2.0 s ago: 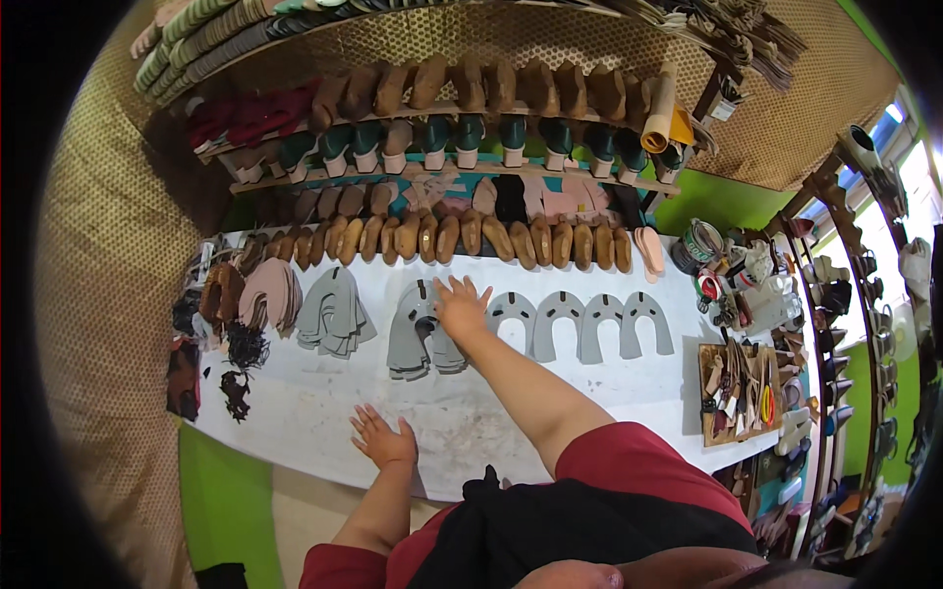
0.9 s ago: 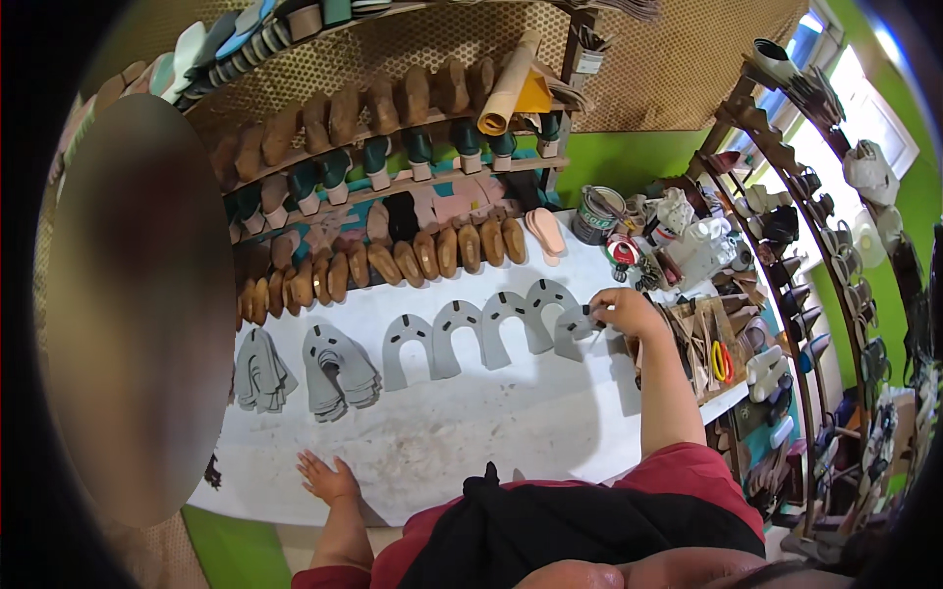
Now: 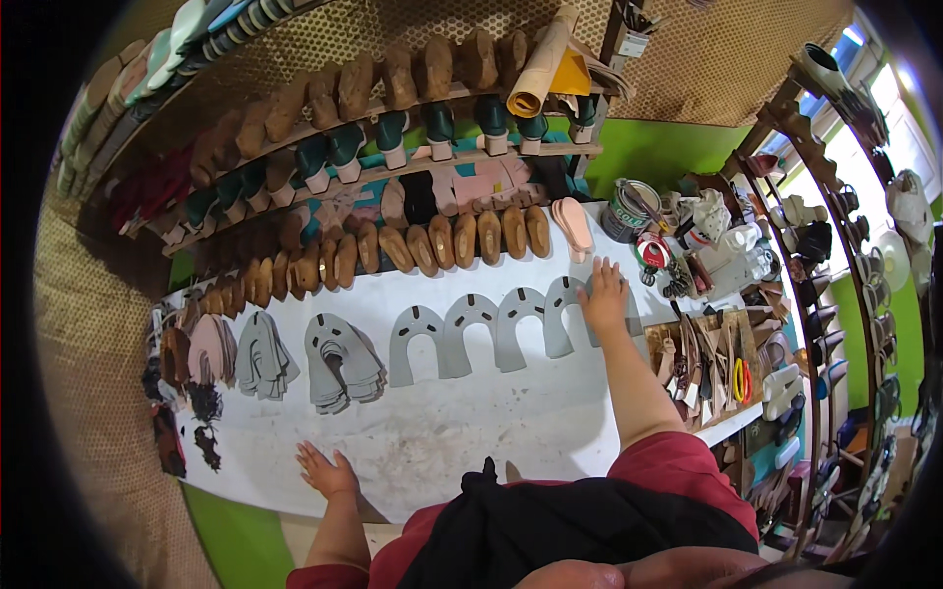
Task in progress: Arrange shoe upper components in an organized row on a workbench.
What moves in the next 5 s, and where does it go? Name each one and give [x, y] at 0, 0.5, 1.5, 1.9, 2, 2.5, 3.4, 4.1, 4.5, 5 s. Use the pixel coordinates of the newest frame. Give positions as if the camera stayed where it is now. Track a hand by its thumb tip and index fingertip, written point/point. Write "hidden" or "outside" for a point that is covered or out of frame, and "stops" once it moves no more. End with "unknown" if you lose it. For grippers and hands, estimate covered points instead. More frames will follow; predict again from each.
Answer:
gray U-shaped shoe upper: [329, 334] [329, 334] [318, 341] [358, 407] [418, 413] [453, 366] [445, 379] stops
gray U-shaped shoe upper: hidden hidden hidden [325, 332] [325, 332] [325, 332] [325, 332] [332, 334] [401, 381] [538, 424]
right hand: [581, 289]/[598, 259] [561, 284]/[580, 258] [336, 342]/[334, 336] [396, 399]/[390, 389] [444, 387]/[441, 378] [470, 346]/[474, 334] [347, 321]/[360, 293] [344, 338]/[344, 326] [424, 385]/[423, 373] [568, 422]/[564, 412]

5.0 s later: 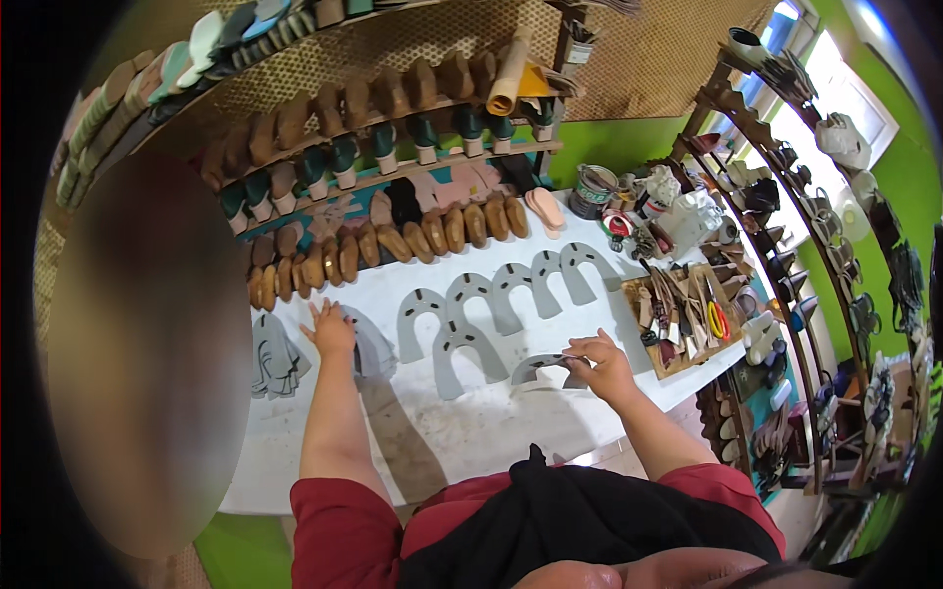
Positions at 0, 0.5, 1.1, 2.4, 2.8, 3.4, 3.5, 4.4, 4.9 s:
gray U-shaped shoe upper: [547, 365] [574, 363] [562, 310] stops
gray U-shaped shoe upper: [352, 322] [352, 325] [498, 376] [523, 354] [521, 325] [518, 326] [515, 325] stops
gray U-shaped shoe upper: hidden hidden [342, 326] [342, 326] [342, 326] [342, 326] [342, 326] [358, 317] [524, 377]
left hand: [347, 321]/[336, 304] [345, 324]/[342, 320] [488, 373]/[490, 369] [514, 336]/[511, 340] [507, 316]/[504, 314] [518, 345]/[517, 312] [513, 345]/[508, 311] [367, 333]/[366, 332] [524, 388]/[517, 385]
right hand: [572, 363]/[567, 353] [587, 357]/[581, 349] [564, 310]/[565, 302] [540, 383]/[542, 380] [540, 345]/[541, 330] [527, 365]/[527, 329] [526, 365]/[524, 330] [539, 352]/[546, 320] [540, 374]/[532, 351]

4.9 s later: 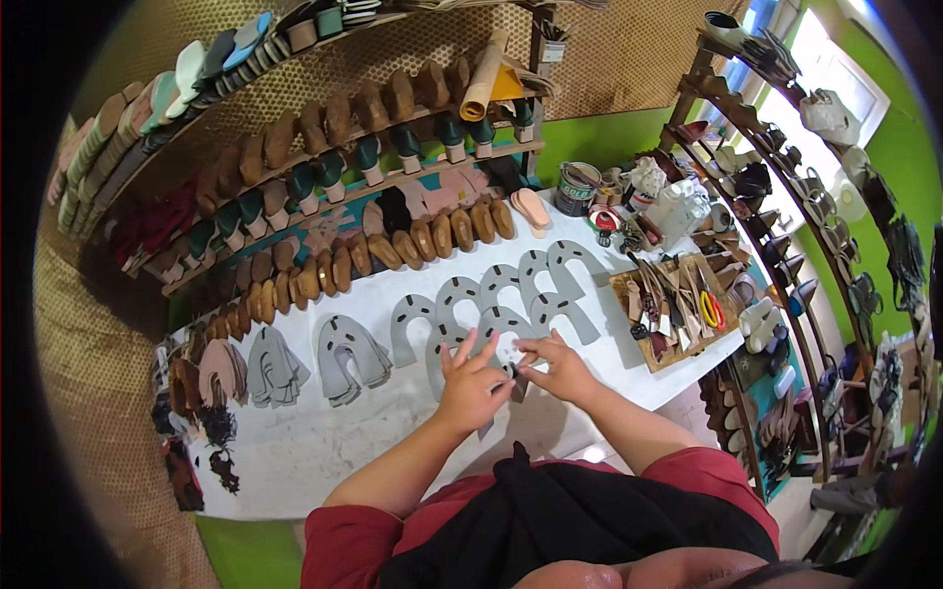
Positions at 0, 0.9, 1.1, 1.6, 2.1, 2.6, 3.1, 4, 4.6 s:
gray U-shaped shoe upper: [508, 377] [559, 372] [559, 369] [603, 365] [580, 301] stops
left hand: [509, 387]/[502, 385] [525, 381]/[514, 357] [530, 389]/[522, 360] [489, 407]/[484, 375] [466, 413]/[454, 383] stops
right hand: [524, 373]/[515, 351] [568, 358]/[577, 344] [572, 370]/[577, 356] [613, 354]/[607, 344] [578, 296]/[573, 289] [597, 343]/[599, 329] [580, 354]/[589, 337] [601, 342]/[602, 329] [584, 324]/[592, 321]

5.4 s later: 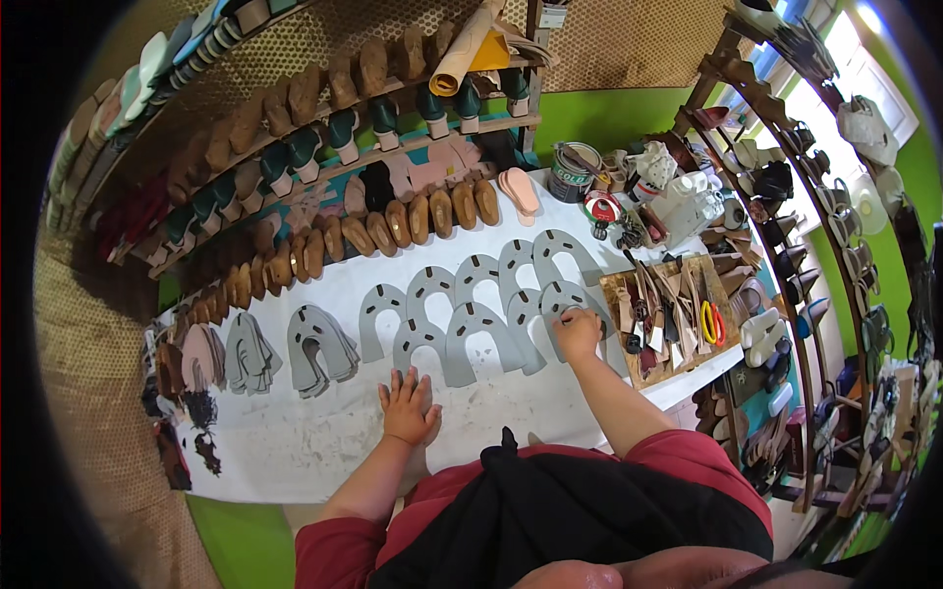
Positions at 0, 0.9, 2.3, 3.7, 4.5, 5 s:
gray U-shaped shoe upper: [309, 324] [309, 324] [309, 324] [309, 324] [309, 324] [323, 341]
right hand: [554, 323]/[564, 320] [569, 301]/[575, 305] [552, 342]/[562, 313] [555, 319]/[575, 286] [458, 375]/[464, 339] [456, 372]/[463, 338]

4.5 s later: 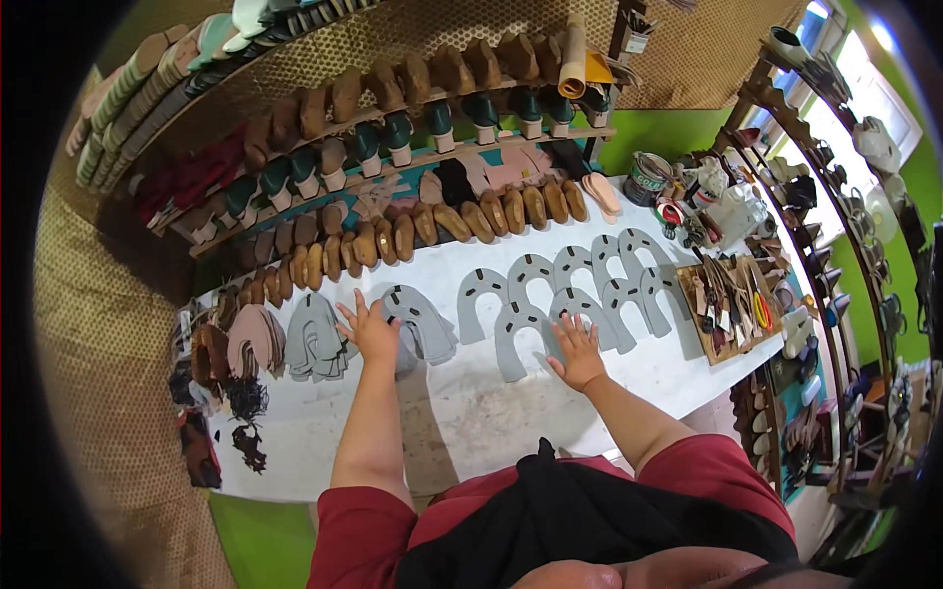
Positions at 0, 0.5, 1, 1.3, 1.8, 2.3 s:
gray U-shaped shoe upper: [404, 305] [418, 321] [484, 347] stops
left hand: [398, 323]/[382, 301] [415, 332]/[410, 317] [480, 351]/[470, 327] [484, 354]/[479, 326] [471, 345]/[463, 342] [486, 351]/[483, 318]

